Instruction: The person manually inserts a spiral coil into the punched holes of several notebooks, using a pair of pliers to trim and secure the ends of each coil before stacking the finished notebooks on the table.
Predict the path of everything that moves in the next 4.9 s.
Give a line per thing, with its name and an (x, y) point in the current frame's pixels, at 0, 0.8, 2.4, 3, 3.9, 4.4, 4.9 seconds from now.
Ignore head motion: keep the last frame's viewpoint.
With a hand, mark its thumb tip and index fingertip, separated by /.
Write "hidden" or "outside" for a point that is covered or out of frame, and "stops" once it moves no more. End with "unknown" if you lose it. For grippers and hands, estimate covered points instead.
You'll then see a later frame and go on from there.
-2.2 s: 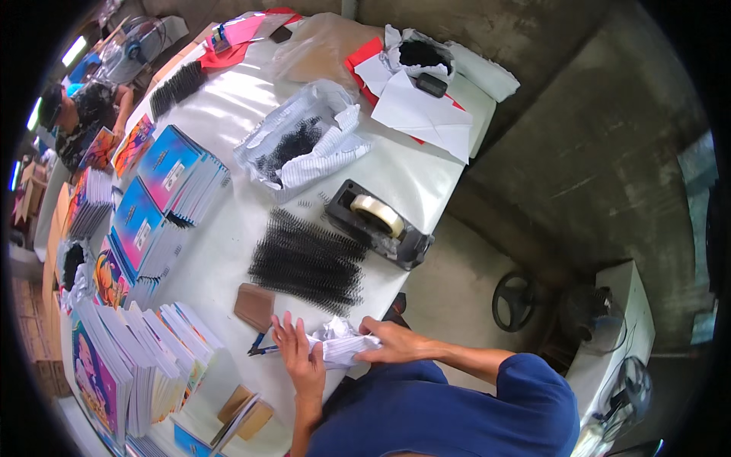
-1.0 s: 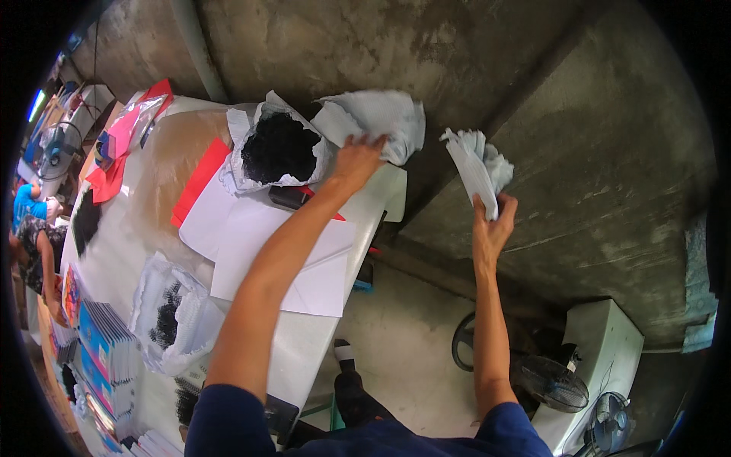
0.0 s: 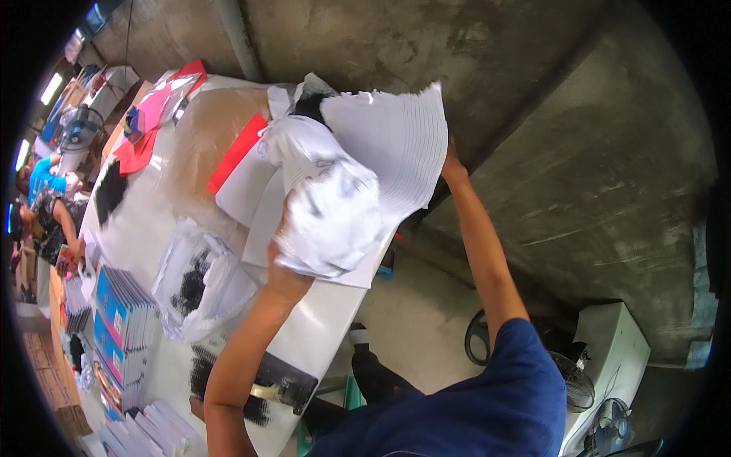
large torn lined paper sheet: (356, 177) (335, 240) (345, 195) (405, 120) hidden hidden hidden
left hand: (328, 243)/(308, 208) (339, 288)/(336, 255) (297, 203)/(283, 171) (245, 294)/(249, 271) (192, 444)/(173, 435) outside outside
right hand: (425, 153)/(419, 126) (356, 261)/(360, 238) (360, 200)/(369, 173) (405, 121)/(399, 103) (251, 419)/(243, 416) (233, 433)/(226, 433) (244, 310)/(216, 296)

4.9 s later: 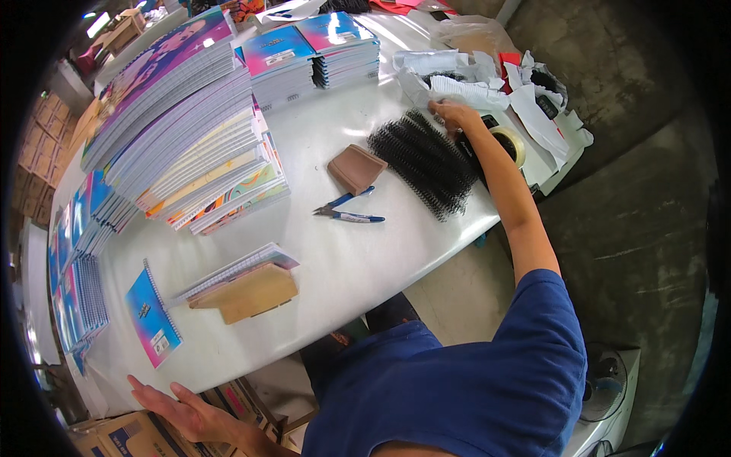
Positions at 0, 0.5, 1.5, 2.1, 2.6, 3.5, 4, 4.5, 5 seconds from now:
bundle of black spiral coils: (423, 162) (423, 162) (423, 162) (423, 162) (423, 162) (423, 162) (423, 162) (423, 166) (447, 160)
left hand: (166, 386)/(133, 383) (174, 373)/(138, 367) (192, 383)/(159, 374) (190, 367)/(165, 348) (188, 365)/(174, 346) (191, 357)/(162, 348) (212, 306)/(183, 281) (175, 319)/(147, 307) (183, 332)/(146, 324)
right hand: (452, 136)/(434, 112) (449, 92)/(449, 89) (430, 59)/(432, 54) (354, 84)/(351, 79) (282, 113)/(271, 108) (351, 61)/(341, 49) (337, 181)/(315, 165) (396, 148)/(402, 129) (427, 162)/(435, 136)

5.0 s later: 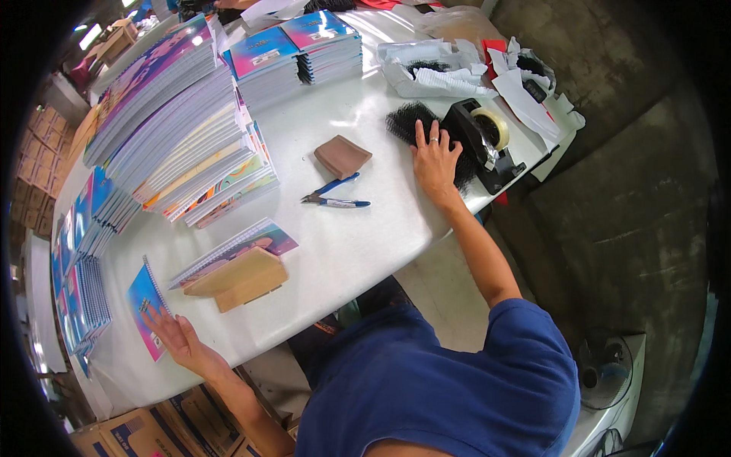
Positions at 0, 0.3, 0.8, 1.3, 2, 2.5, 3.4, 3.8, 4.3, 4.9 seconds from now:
black spiral coil: hidden hidden (394, 164) (336, 185) (308, 202) (308, 204) (326, 219) (319, 204) (302, 214) (291, 215)
brown leather pad: (343, 157) (343, 157) (343, 157) (343, 157) (343, 157) (343, 157) (341, 144) (310, 155) (277, 203) (253, 213)
blue and pink notebook: (234, 252) (234, 252) (234, 252) (234, 252) (228, 256) (228, 256) (230, 259) (225, 259) (220, 264) (221, 257)
left hand: (179, 317)/(144, 312) (176, 334)/(146, 329) (174, 325)/(140, 313) (269, 240)/(233, 192) (274, 227)/(261, 187) (284, 226)/(268, 190) (299, 240)/(288, 196) (281, 240)/(250, 180) (276, 235)/(216, 171) (260, 248)/(191, 187)
right hand: (415, 147)/(421, 121) (422, 131)/(428, 113) (408, 124)/(410, 128) (322, 183)/(312, 175) (290, 211)/(282, 208) (300, 216)/(286, 207) (332, 154)/(336, 137) (302, 158)/(301, 155) (271, 200)/(263, 205) (247, 216)/(251, 215)

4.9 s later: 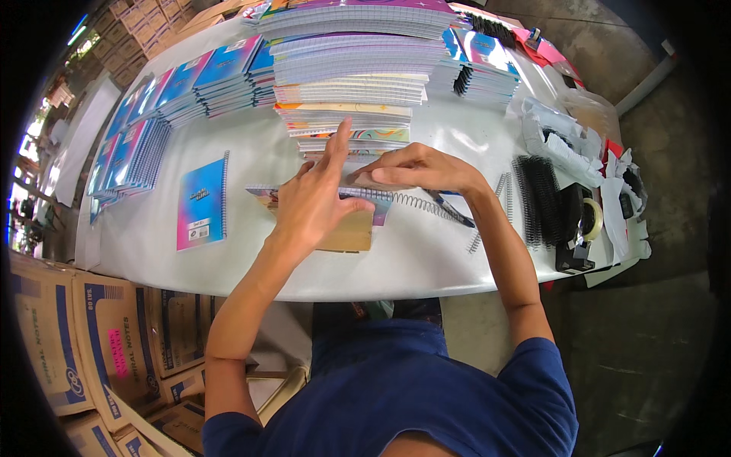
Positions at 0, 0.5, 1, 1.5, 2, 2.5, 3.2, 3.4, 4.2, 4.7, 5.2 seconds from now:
black spiral coil: (405, 200) (390, 191) (389, 192) (371, 190) (383, 200) (388, 194) (382, 211) (383, 206) (380, 192) (391, 238) (400, 226)
brown leather pad: (379, 178) (361, 175) (342, 175) (341, 165) (351, 184) (343, 176) (335, 195) (340, 188) (443, 159) (476, 164) (476, 164)
blue-handled cutting pliers: (445, 203) (445, 203) (445, 203) (445, 203) (445, 203) (445, 203) (445, 203) (445, 203) (445, 203) (446, 195) (408, 285)
blue and pink notebook: (320, 198) (317, 196) (316, 197) (318, 195) (350, 207) (350, 200) (355, 212) (358, 208) (367, 203) (349, 223) (353, 210)
left hand: (364, 211)/(342, 120) (346, 207)/(326, 122) (334, 206)/(306, 125) (308, 196)/(237, 132) (313, 209)/(301, 187) (305, 200)/(302, 184) (310, 205)/(301, 163) (312, 203)/(306, 161) (321, 194)/(325, 162) (369, 269)/(377, 222) (370, 250)/(406, 221)
right hand: (378, 177)/(371, 179) (363, 182)/(360, 177) (348, 164)/(341, 170) (341, 164)/(335, 166) (364, 174)/(349, 178) (359, 161)/(339, 169) (348, 199)/(331, 190) (346, 186)/(330, 179) (445, 166)/(440, 160) (441, 203)/(444, 184) (409, 295)/(404, 266)

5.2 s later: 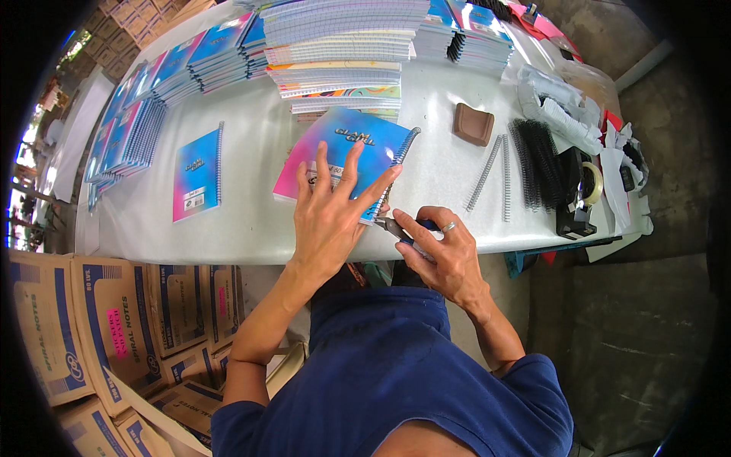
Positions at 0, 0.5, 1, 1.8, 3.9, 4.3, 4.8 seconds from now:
black spiral coil: (393, 174) (299, 165) (169, 146) (183, 224) (177, 189) stops
black spiral coil: (484, 173) (484, 173) (484, 173) (484, 173) (484, 173) (505, 160) (447, 147)
blue-handled cutting pliers: (402, 231) (431, 168) (439, 144) stops
blue and pink notebook: (345, 160) (286, 161) (181, 157) (206, 200) (201, 175) stops
left hand: (365, 202)/(399, 167) (272, 183)/(274, 137) (144, 167)/(149, 139) (185, 191)/(174, 182) (302, 188)/(283, 145) (367, 168)/(344, 92) (399, 161)/(409, 126)
right hand: (405, 246)/(398, 213) (435, 172)/(424, 164) (354, 134)/(346, 103) (507, 58)/(499, 46) (411, 181)/(415, 152) (508, 146)/(512, 146) (431, 157)/(424, 143)

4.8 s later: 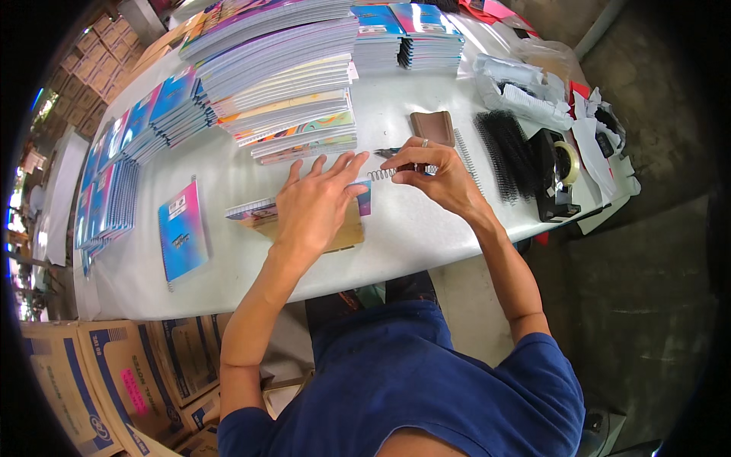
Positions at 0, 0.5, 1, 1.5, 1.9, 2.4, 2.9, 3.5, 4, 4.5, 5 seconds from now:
black spiral coil: (400, 171) (390, 184) (405, 216) (424, 186) (402, 185) (389, 191) (356, 186) (331, 186) (311, 187) (311, 193) (295, 191)
brown leather pad: (433, 128) (433, 128) (430, 128) (372, 169) (360, 175) (343, 178) (315, 178) (297, 172) (282, 172) (279, 189) (264, 182)
left hand: (361, 190)/(364, 152) (363, 195)/(364, 157) (385, 208)/(385, 157) (363, 198)/(336, 120) (360, 197)/(321, 117) (344, 203)/(298, 122) (317, 210)/(270, 135) (289, 210)/(238, 143) (277, 205)/(198, 169) (273, 208)/(205, 184) (257, 207)/(211, 185)
right hand: (392, 178)/(382, 166) (392, 187)/(387, 172) (438, 146)/(419, 128) (392, 160)/(368, 158) (379, 170)/(360, 167) (371, 167)/(346, 165) (333, 170)/(318, 175) (317, 153)/(298, 166) (289, 161)/(285, 162) (288, 185)/(286, 179) (275, 173)/(272, 178)

